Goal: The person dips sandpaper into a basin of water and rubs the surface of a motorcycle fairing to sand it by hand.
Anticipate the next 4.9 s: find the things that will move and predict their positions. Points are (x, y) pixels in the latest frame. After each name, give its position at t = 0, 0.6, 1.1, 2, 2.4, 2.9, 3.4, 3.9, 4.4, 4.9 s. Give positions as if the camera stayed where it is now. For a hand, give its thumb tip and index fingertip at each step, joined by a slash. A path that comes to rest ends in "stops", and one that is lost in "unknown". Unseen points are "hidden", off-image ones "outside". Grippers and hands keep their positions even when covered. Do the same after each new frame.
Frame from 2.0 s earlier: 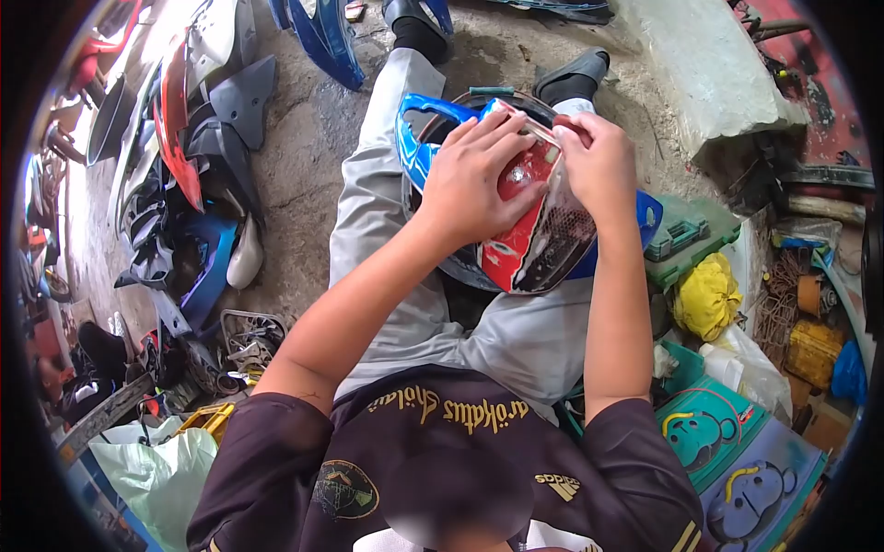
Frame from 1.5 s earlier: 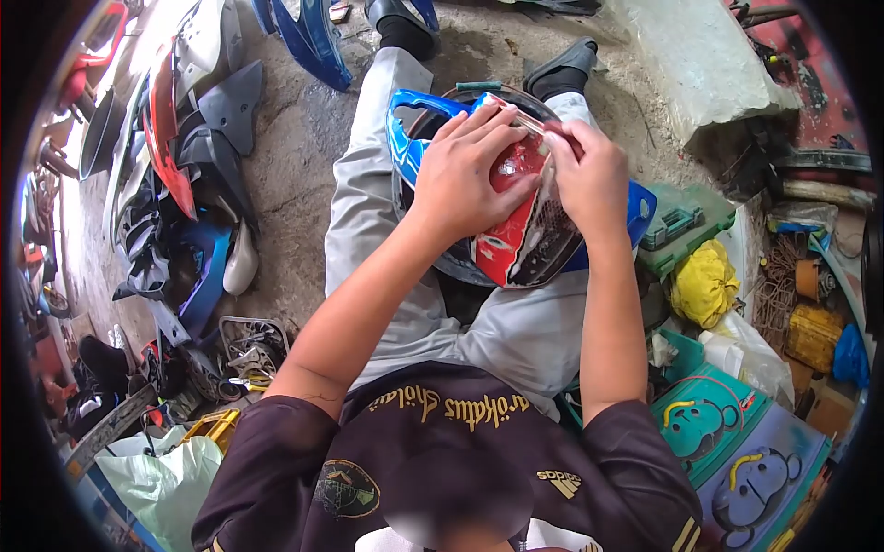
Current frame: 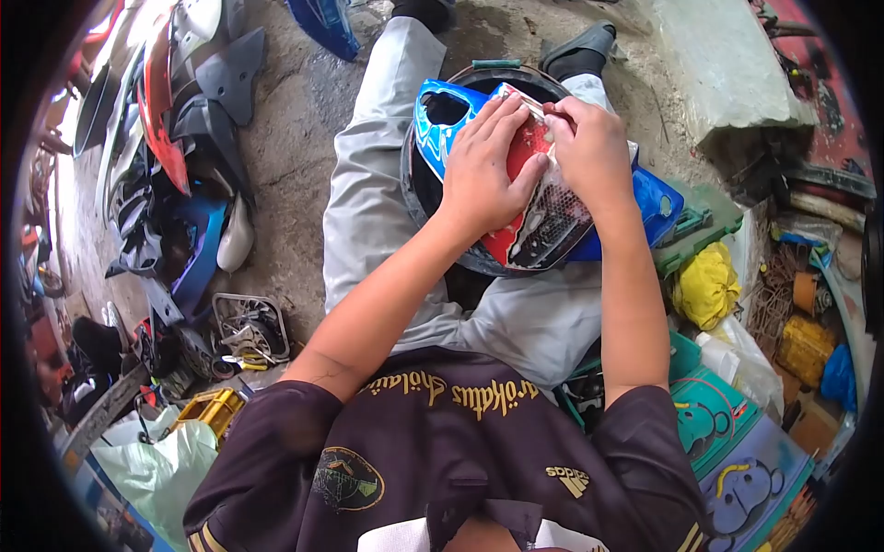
folded reddish-brown sandpaper: (558, 113) (567, 118) (576, 137) (579, 142) (567, 130) (571, 147) (570, 130) (555, 102) (552, 101) (545, 113)
right hand: (550, 115)/(554, 109) (560, 114)/(563, 115) (565, 129)/(570, 128) (568, 136)/(572, 129) (563, 129)/(562, 128) (562, 141)/(563, 139) (562, 130)/(563, 129) (554, 106)/(552, 105) (551, 105)/(553, 105) (545, 123)/(549, 122)

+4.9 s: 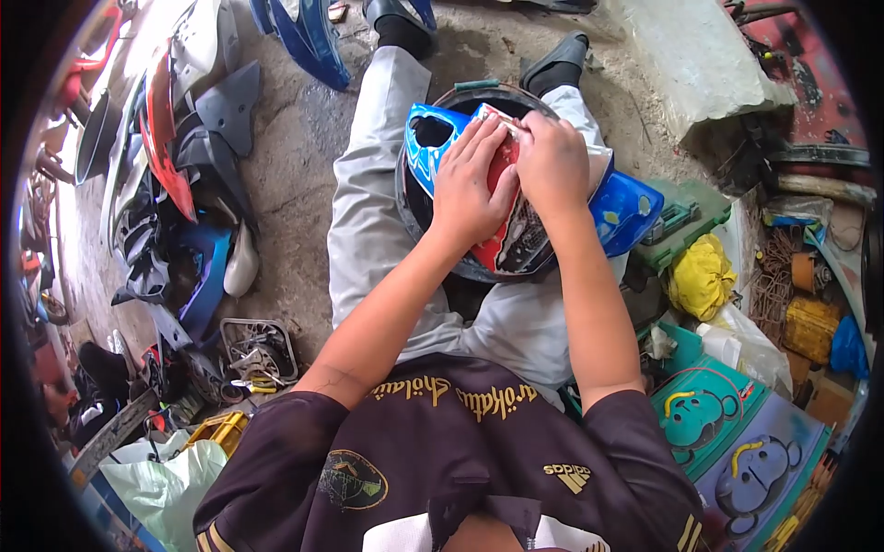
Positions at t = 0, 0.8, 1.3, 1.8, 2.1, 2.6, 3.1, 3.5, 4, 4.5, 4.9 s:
red, white and blue motorcycle fairing: (518, 197) (518, 199) (519, 197) (520, 199) (520, 198) (519, 195) (517, 196) (528, 192) (531, 192) (528, 176) (543, 178)
folded reddish-brown sandpaper: (522, 126) (531, 137) (526, 118) (530, 133) (528, 129) (527, 118) (526, 125) (570, 210) (579, 189) (603, 178) (602, 166)
left hand: (512, 172)/(501, 128) (513, 173)/(502, 129) (509, 171)/(501, 128) (511, 171)/(500, 129) (513, 177)/(502, 132) (509, 175)/(501, 130) (508, 174)/(499, 130) (512, 169)/(502, 129) (519, 159)/(506, 124) (520, 158)/(504, 123) (529, 154)/(535, 117)
right hand: (522, 135)/(526, 133) (526, 142)/(530, 138) (527, 122)/(530, 124) (529, 141)/(531, 138) (526, 135)/(530, 135) (526, 123)/(528, 125) (527, 129)/(531, 132) (564, 198)/(568, 194) (578, 187)/(579, 176) (596, 171)/(602, 163) (595, 160)/(599, 150)

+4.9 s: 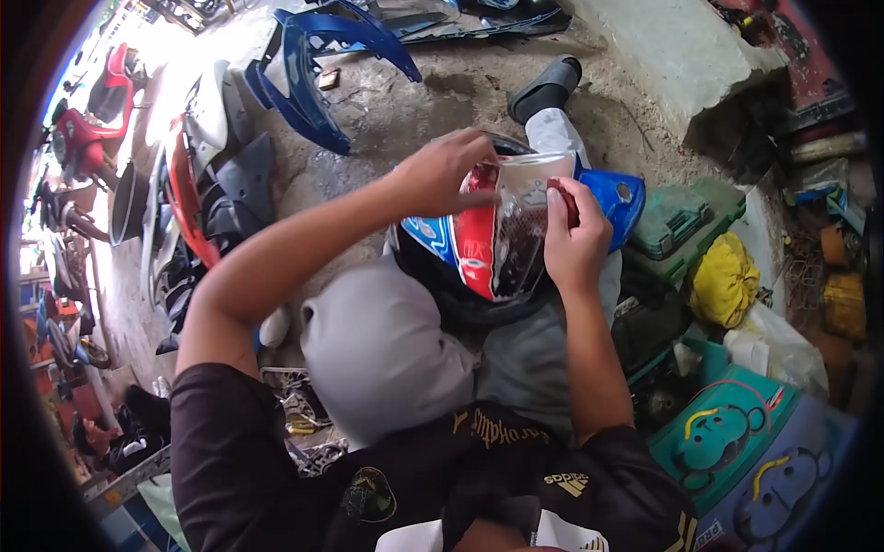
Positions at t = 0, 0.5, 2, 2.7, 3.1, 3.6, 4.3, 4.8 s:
red, white and blue motorcycle fairing: (510, 221) (489, 193) (489, 200) (485, 206) (485, 206) (485, 209) (495, 214) (502, 213)
folded reddish-brown sandpaper: (564, 197) (516, 161) (495, 157) (502, 171) (504, 174) (507, 182) (481, 237) (486, 253)
left hand: (491, 200)/(492, 163) (475, 203)/(477, 158) (473, 203)/(476, 162) (472, 204)/(476, 166) (471, 205)/(476, 167) (472, 207)/(477, 169) (472, 199)/(476, 163) (469, 196)/(479, 163)
right hand: (555, 193)/(557, 181) (524, 169)/(513, 153) (500, 172)/(494, 149) (507, 187)/(499, 171) (507, 191)/(499, 176) (514, 204)/(503, 186) (506, 249)/(480, 234) (504, 268)/(486, 252)

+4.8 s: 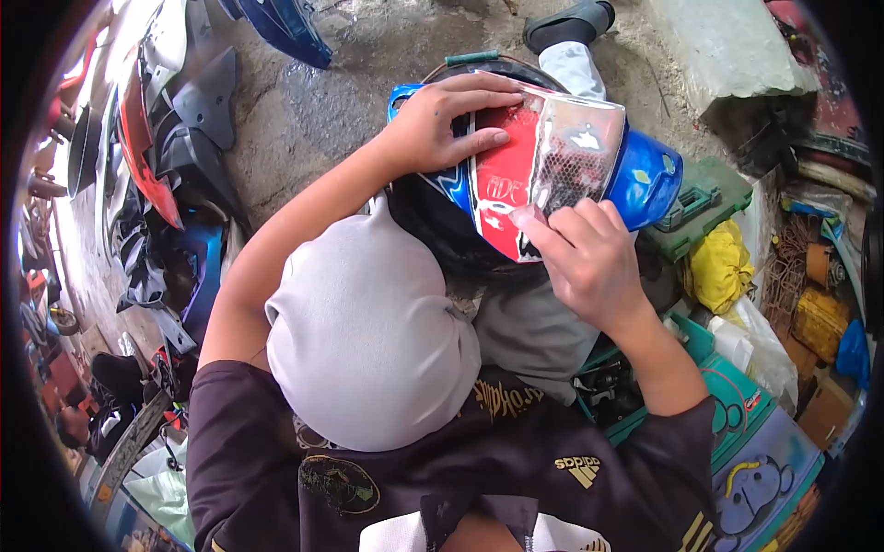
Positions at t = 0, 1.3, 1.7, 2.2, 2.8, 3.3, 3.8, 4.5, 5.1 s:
red, white and blue motorcycle fairing: (541, 166) (542, 165) (562, 176) (542, 147) (471, 183) (506, 158) (508, 151) stops
folded reddish-brown sandpaper: (525, 218) (603, 208) (626, 211) (597, 204) (529, 233) (529, 193) (523, 180) (528, 187) (525, 177)
left hand: (502, 138)/(521, 98) (511, 139)/(500, 67) (526, 121)/(543, 62) (544, 62)/(531, 11) (513, 126)/(514, 86) (495, 182)/(518, 113) (497, 189)/(513, 108) (505, 168)/(518, 103) (506, 168)/(518, 105)
right hand: (546, 240)/(527, 219) (597, 222)/(605, 213) (622, 223)/(627, 212) (591, 210)/(596, 185) (534, 215)/(531, 207) (530, 188)/(526, 175) (522, 175)/(517, 165) (525, 182)/(521, 170) (527, 178)/(526, 164)

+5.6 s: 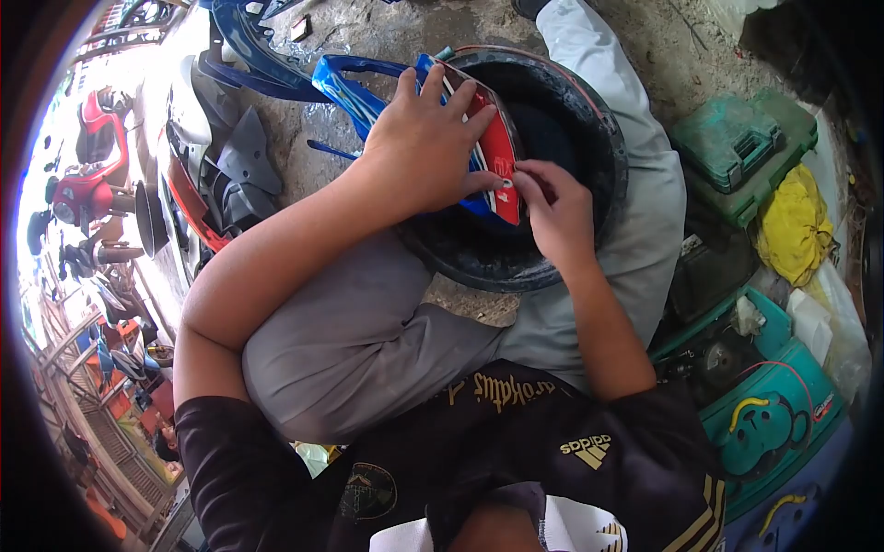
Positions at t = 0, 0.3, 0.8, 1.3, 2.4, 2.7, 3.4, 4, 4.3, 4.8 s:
folded reddish-brown sandpaper: (533, 181) (539, 169) (564, 132) (527, 175) (530, 166) (531, 177) (528, 175) (529, 158) (527, 145) (526, 167)
right hand: (520, 177)/(517, 171) (539, 137)/(529, 141) (580, 142)/(586, 135) (521, 176)/(525, 190) (520, 167)/(517, 157) (522, 174)/(517, 162) (528, 173)/(518, 160) (518, 160)/(516, 157) (517, 147)/(513, 144) (523, 165)/(520, 163)

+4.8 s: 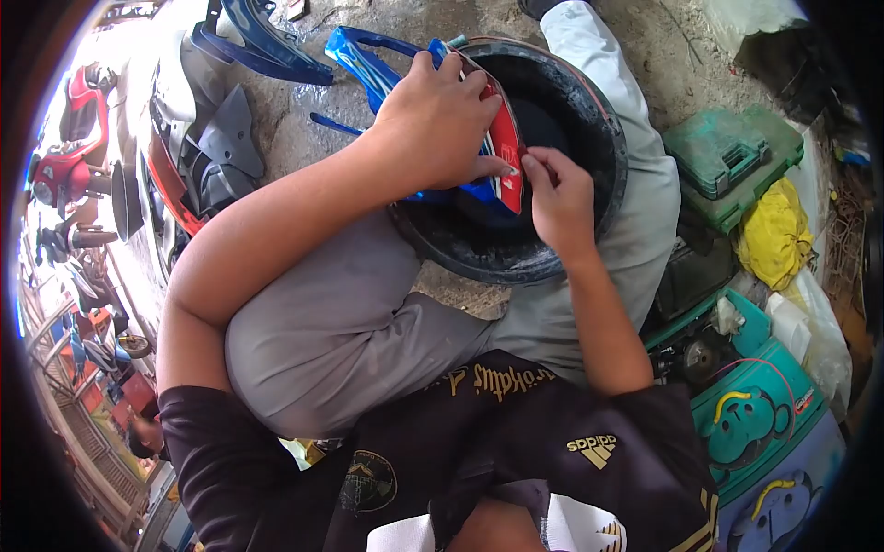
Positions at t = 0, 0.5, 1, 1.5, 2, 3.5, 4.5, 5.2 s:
red, white and blue motorcycle fairing: (493, 139) (495, 141) (492, 139) (491, 142) (486, 143) (445, 143) (425, 168) (409, 150)
folded reddish-brown sandpaper: (530, 160) (527, 152) (521, 138) (527, 154) (533, 184) (608, 204) (430, 162) (420, 154)
left hand: (495, 163)/(484, 94) (497, 164)/(484, 93) (497, 166)/(484, 96) (497, 166)/(484, 95) (498, 179)/(464, 79) (346, 113)/(330, 70) (397, 120)/(427, 74) (396, 122)/(420, 71)
right hand: (528, 157)/(524, 155) (529, 165)/(522, 148) (529, 155)/(522, 142) (531, 171)/(525, 161) (532, 190)/(528, 181) (604, 213)/(604, 198) (453, 160)/(428, 148) (451, 159)/(412, 151)

